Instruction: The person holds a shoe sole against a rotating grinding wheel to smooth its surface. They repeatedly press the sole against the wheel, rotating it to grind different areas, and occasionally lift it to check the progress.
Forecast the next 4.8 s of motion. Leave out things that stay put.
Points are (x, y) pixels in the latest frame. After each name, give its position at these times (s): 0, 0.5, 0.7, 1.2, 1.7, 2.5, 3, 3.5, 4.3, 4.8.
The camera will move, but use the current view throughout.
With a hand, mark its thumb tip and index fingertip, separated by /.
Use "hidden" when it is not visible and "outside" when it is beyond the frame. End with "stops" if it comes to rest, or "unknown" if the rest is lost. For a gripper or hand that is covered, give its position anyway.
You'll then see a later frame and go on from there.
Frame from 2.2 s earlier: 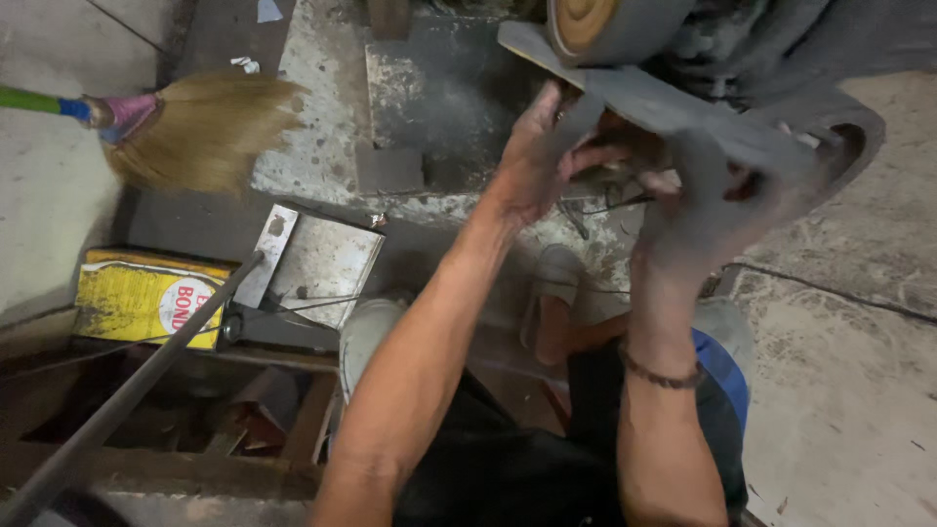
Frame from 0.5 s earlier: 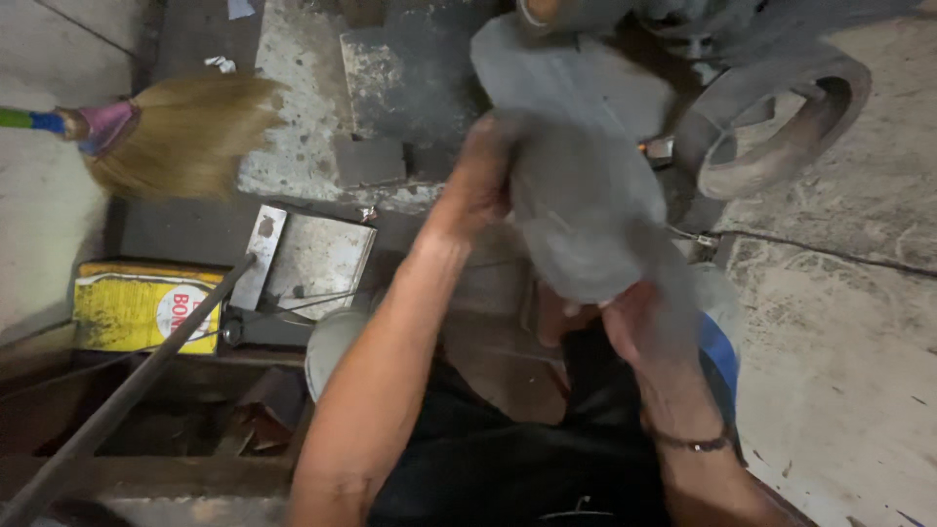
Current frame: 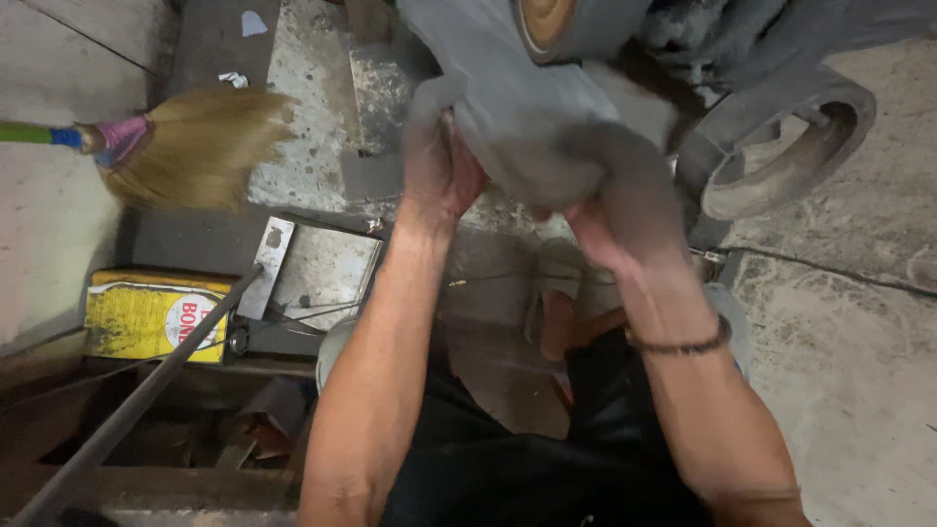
gray shoe sole with yellow edge: (512, 88) (512, 101) (533, 134) (557, 170) (565, 132) (583, 136) (602, 133) (527, 106) (584, 134) (592, 160)
left hand: (464, 77)/(492, 44) (462, 87)/(487, 80) (475, 105)/(501, 97) (522, 132)/(539, 126) (496, 116)/(504, 112) (530, 131)/(536, 140) (575, 138)/(572, 127) (526, 135)/(535, 140) (556, 156)/(541, 148) (552, 159)/(552, 117)
right hand: (573, 141)/(588, 142) (570, 169)/(555, 130) (592, 195)/(577, 165) (600, 288)/(598, 256) (640, 173)/(631, 159) (673, 214)/(669, 167) (632, 245)/(647, 247) (570, 138)/(562, 137) (623, 209)/(632, 243) (620, 173)/(615, 177)

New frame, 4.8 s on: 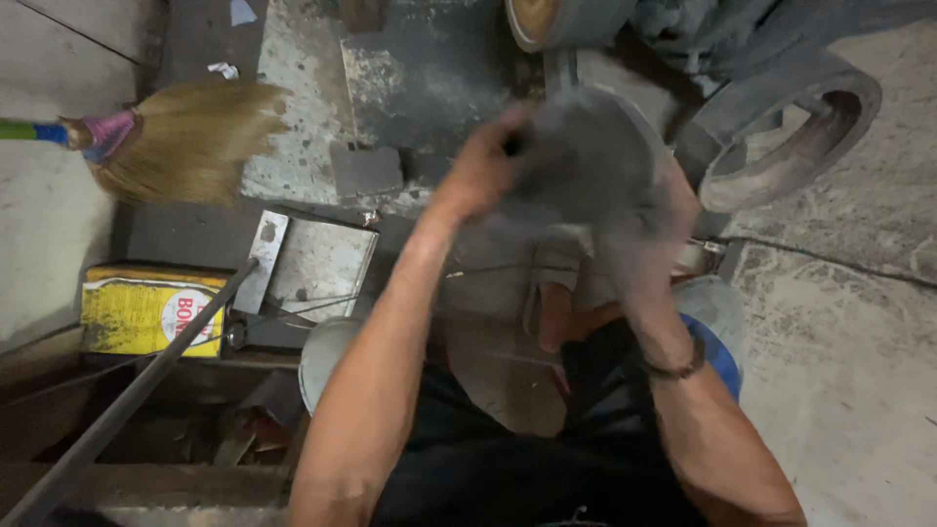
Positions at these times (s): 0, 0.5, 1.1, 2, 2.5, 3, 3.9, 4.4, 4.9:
gray shoe sole with yellow edge: (583, 158) (552, 133) (518, 167) (520, 177) (538, 180) (539, 192) (545, 216) (557, 208) (544, 138)
left hand: (542, 157)/(544, 114) (533, 110)/(534, 86) (502, 117)/(516, 115) (523, 123)/(521, 90) (541, 127)/(543, 115) (532, 108)/(537, 153) (554, 141)/(541, 160) (532, 129)/(545, 144) (504, 79)/(539, 96)
right hand: (610, 172)/(605, 176) (560, 139)/(571, 149) (522, 108)/(540, 133) (519, 171)/(543, 116) (549, 148)/(552, 100) (541, 118)/(534, 111) (526, 235)/(528, 167) (554, 318)/(559, 244) (586, 203)/(539, 189)

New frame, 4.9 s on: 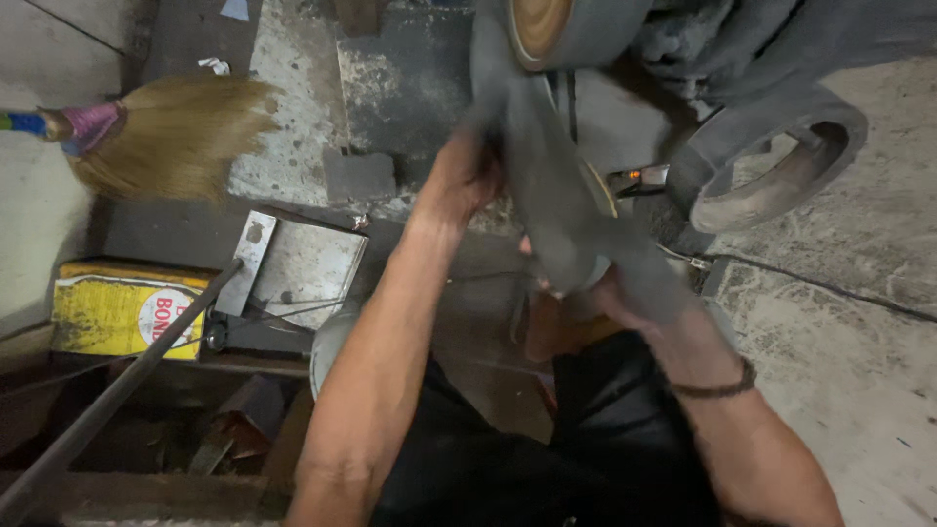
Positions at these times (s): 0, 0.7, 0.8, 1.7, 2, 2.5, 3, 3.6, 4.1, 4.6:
gray shoe sole with yellow edge: (542, 154) (570, 206) (570, 195) (543, 120) (569, 152) (574, 240) (571, 252) (545, 175) (505, 163) (492, 145)
left hand: (503, 93)/(537, 110) (523, 140)/(538, 130) (512, 139)/(528, 125) (515, 98)/(525, 96) (519, 130)/(539, 132) (605, 247)/(548, 181) (587, 316)/(590, 201) (500, 196)/(447, 142) (380, 153)/(406, 119) (391, 149)/(400, 119)
right hand: (583, 224)/(535, 205) (610, 336)/(600, 320) (612, 321)/(598, 287) (584, 199)/(576, 195) (608, 242)/(613, 273) (556, 365)/(596, 344) (613, 253)/(638, 179) (557, 200)/(674, 147) (562, 194)/(650, 139) (636, 193)/(623, 141)

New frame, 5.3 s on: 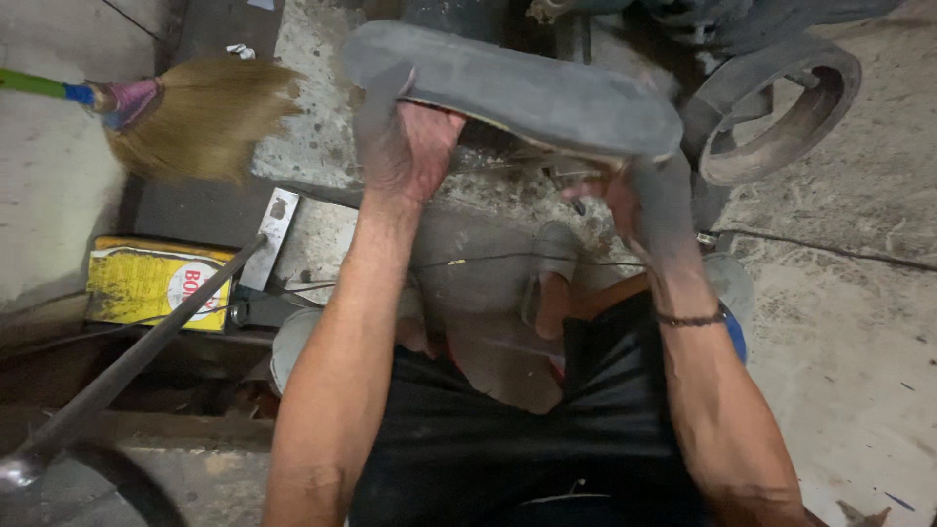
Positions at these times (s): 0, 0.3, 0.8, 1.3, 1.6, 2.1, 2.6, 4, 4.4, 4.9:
gray shoe sole with yellow edge: (512, 94) (522, 108) (577, 60) outside (547, 21) (562, 60) outside (540, 41) (568, 31) (580, 24)
left hand: (416, 67)/(412, 34) (477, 80)/(472, 47) (557, 85)/(561, 22) (499, 23)/outside (537, 55)/(550, 21) (549, 79)/(566, 64) (496, 22)/outside (528, 66)/(532, 53) (564, 77)/(573, 44) (571, 67)/(584, 37)
right hand: (628, 141)/(614, 92) (620, 179)/(600, 175) (629, 124)/(617, 115) (548, 39)/(526, 42) (573, 81)/(555, 74) (630, 146)/(603, 128) (542, 53)/(511, 63) (580, 119)/(553, 115) (613, 97)/(593, 88) (603, 99)/(598, 81)

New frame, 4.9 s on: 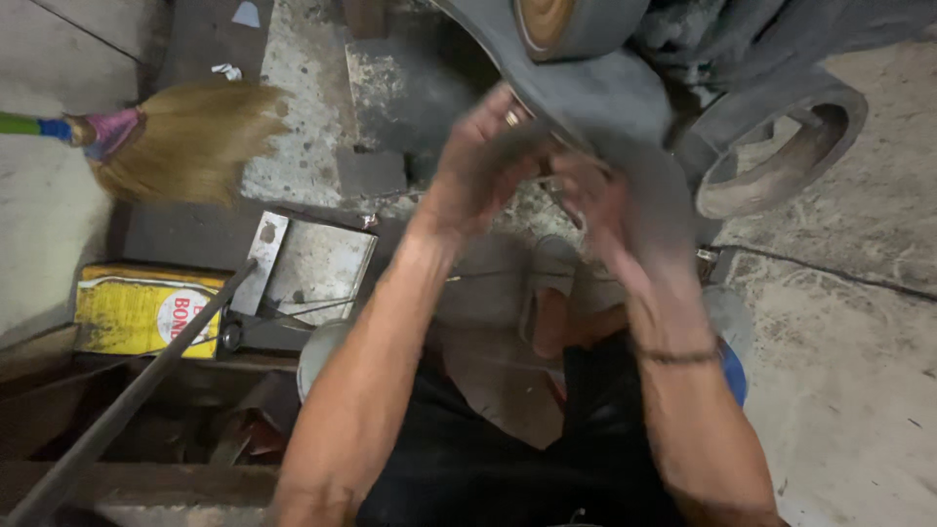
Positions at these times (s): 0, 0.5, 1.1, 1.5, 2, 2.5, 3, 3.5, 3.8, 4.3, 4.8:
gray shoe sole with yellow edge: (564, 73) (552, 67) (603, 120) (576, 120) (501, 52) (534, 76) (576, 129) (503, 66) (461, 32) (564, 128) (507, 82)
left hand: (554, 122)/(569, 86) (534, 117)/(547, 69) (556, 147)/(589, 105) (568, 130)/(562, 92) (492, 73)/(498, 94) (530, 121)/(545, 112) (555, 149)/(561, 110) (480, 82)/(493, 54) (432, 41)/(453, 19) (520, 114)/(535, 82) (464, 73)/(484, 42)
right hand: (591, 148)/(585, 130) (586, 115)/(573, 110) (652, 234)/(638, 222) (612, 245)/(578, 233) (539, 114)/(506, 133) (581, 165)/(549, 152) (624, 238)/(585, 226) (576, 130)/(534, 131) (542, 95)/(505, 105) (635, 266)/(592, 246) (585, 155)/(545, 153)

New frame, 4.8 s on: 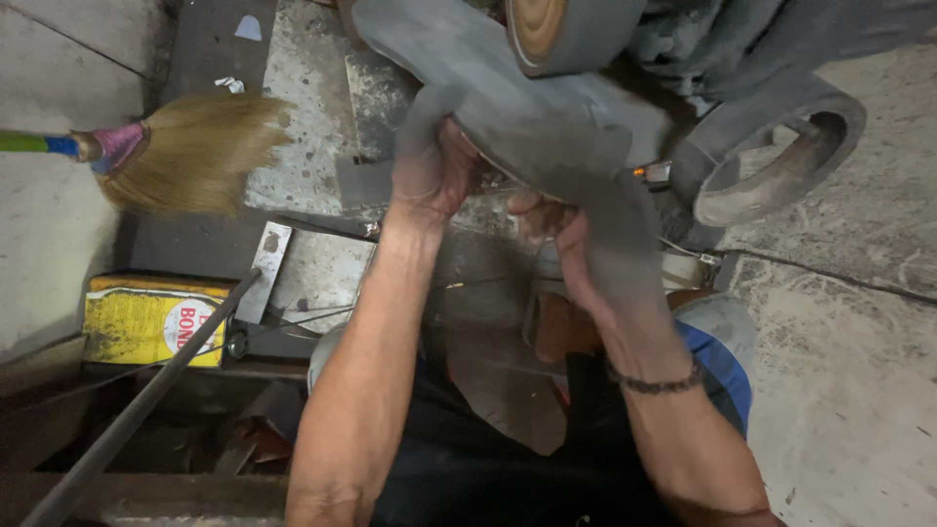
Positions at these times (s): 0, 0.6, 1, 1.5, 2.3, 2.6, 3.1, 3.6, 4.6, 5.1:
gray shoe sole with yellow edge: (498, 91) (492, 88) (566, 109) (498, 56) (561, 90) (524, 63) (557, 144) (489, 83) (501, 122) (519, 153)
left hand: (455, 82)/(475, 50) (462, 78)/(488, 58) (529, 128)/(548, 94) (476, 79)/(486, 47) (484, 107)/(528, 55) (454, 89)/(493, 44) (505, 108)/(513, 90) (451, 79)/(461, 48) (490, 127)/(497, 116) (490, 146)/(495, 157)
right hand: (576, 163)/(537, 160) (575, 154)/(549, 146) (641, 208)/(606, 241) (534, 105)/(503, 116) (608, 187)/(587, 200) (563, 120)/(533, 123) (633, 266)/(595, 260) (577, 166)/(532, 145) (566, 152)/(570, 167) (545, 144)/(546, 153)

